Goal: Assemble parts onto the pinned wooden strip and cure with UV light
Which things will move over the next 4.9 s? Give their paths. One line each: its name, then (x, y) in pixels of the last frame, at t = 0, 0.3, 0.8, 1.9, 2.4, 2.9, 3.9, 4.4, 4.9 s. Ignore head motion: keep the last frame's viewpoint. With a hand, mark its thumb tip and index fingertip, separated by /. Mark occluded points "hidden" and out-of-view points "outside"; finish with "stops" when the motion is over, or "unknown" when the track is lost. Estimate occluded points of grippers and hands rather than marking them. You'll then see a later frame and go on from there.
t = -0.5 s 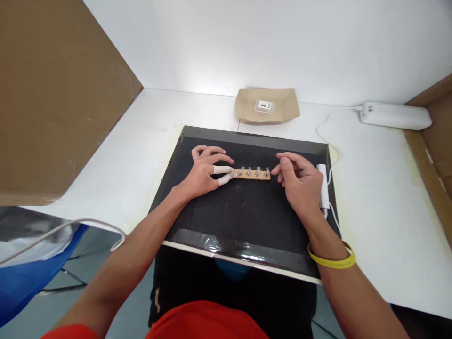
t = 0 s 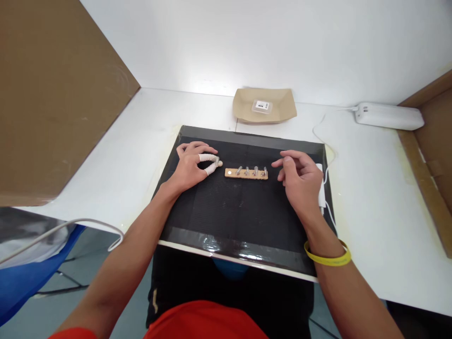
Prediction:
left hand: (218, 161)/(217, 163) (218, 163)/(216, 163) (228, 172)/(226, 158) (269, 179)/(265, 172) (271, 184)/(270, 165) (271, 180)/(266, 173) stops
right hand: (284, 156)/(279, 154) (286, 159)/(285, 148) (295, 158)/(292, 150) (296, 154)/(290, 149) stops

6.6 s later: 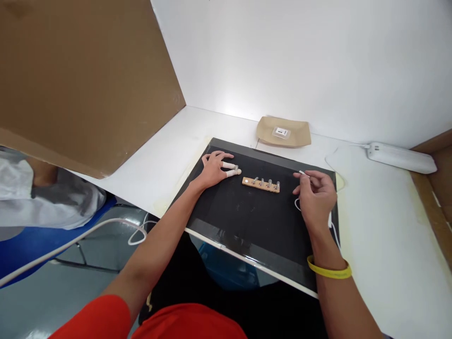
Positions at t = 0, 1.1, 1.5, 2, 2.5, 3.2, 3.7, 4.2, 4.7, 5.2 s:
small metal pin part with clear cap: (237, 169) (251, 186) stops
thin white stick: (303, 173) (259, 194) (271, 188) (267, 190) (249, 202) (273, 187) (277, 182) (271, 186) (265, 190) (259, 191)
left hand: (239, 171)/(236, 169) (253, 186)/(253, 187) stops
right hand: (302, 174)/(305, 172) (266, 193)/(264, 188) (267, 193)/(266, 188) (264, 195)/(262, 189) (256, 198)/(257, 192) (262, 195)/(263, 189) (267, 191)/(268, 186) unknown

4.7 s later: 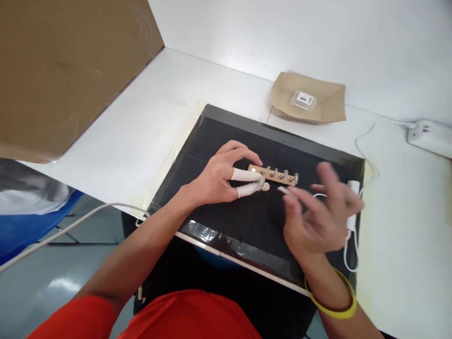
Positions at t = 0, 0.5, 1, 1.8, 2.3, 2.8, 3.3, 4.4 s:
small metal pin part with clear cap: (261, 183) (263, 183) (262, 182) (261, 181) (263, 181) (266, 184) (266, 184) (269, 189)
thin white stick: (284, 190) (275, 192) (290, 185) (258, 196) (246, 207) (256, 202) (283, 188) (241, 219)
right hand: (284, 194)/(286, 186) (277, 195)/(278, 188) (283, 192)/(283, 185) (270, 194)/(268, 191) (259, 201)/(259, 199) (264, 200)/(263, 194) (277, 196)/(276, 188) (253, 214)/(249, 209)

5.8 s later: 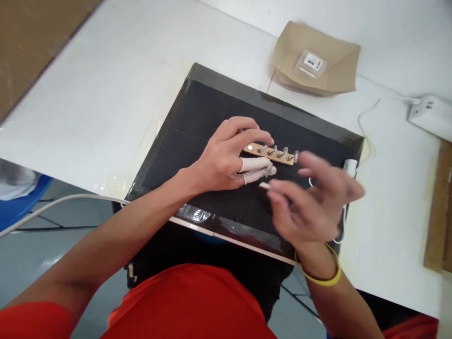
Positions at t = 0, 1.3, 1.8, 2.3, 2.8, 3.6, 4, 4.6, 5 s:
small metal pin part with clear cap: (268, 169) (268, 168) (268, 168) (267, 166) (252, 149) (252, 145) stops
thin white stick: (265, 186) (275, 176) (293, 165) (273, 173) (351, 150) (313, 148) (320, 143) stops
left hand: (270, 170)/(264, 167) (268, 167)/(264, 164) (268, 169)/(265, 164) (268, 170)/(267, 165) (253, 146)/(250, 147) (250, 150)/(250, 145) (252, 160)/(260, 139) (254, 154)/(252, 144) (254, 153)/(253, 144)
right hand: (273, 188)/(270, 180) (276, 180)/(275, 170) (290, 172)/(288, 163) (276, 175)/(274, 169) (357, 158)/(352, 145) (321, 154)/(314, 145) (329, 149)/(321, 141) stops

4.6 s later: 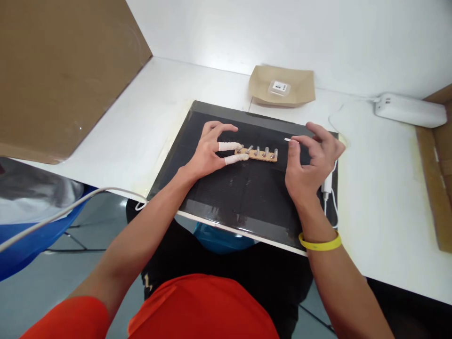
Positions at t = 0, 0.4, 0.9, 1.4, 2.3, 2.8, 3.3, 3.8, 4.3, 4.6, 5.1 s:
left hand: (243, 156)/(241, 148) (242, 155)/(241, 148) (242, 153)/(240, 148) (239, 146)/(240, 147) (240, 151)/(241, 150) (242, 154)/(241, 145) (243, 165)/(244, 142) (242, 157)/(242, 148) (242, 161)/(241, 144) (244, 160)/(243, 149) (241, 156)/(241, 149)

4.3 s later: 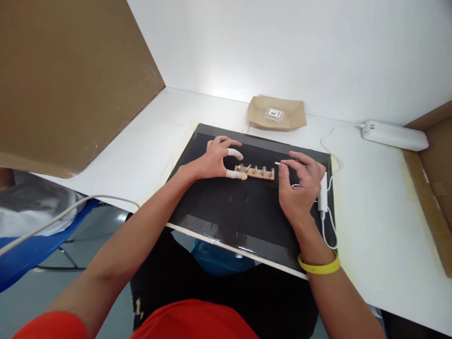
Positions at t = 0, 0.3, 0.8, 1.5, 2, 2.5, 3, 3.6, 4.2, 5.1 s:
left hand: (241, 179)/(241, 163) (244, 178)/(243, 167) (241, 174)/(241, 168) (241, 178)/(239, 170) (243, 176)/(243, 164) (244, 178)/(244, 167) (242, 172)/(241, 168) (233, 165)/(234, 156) (239, 163)/(241, 164) (240, 172)/(240, 170)

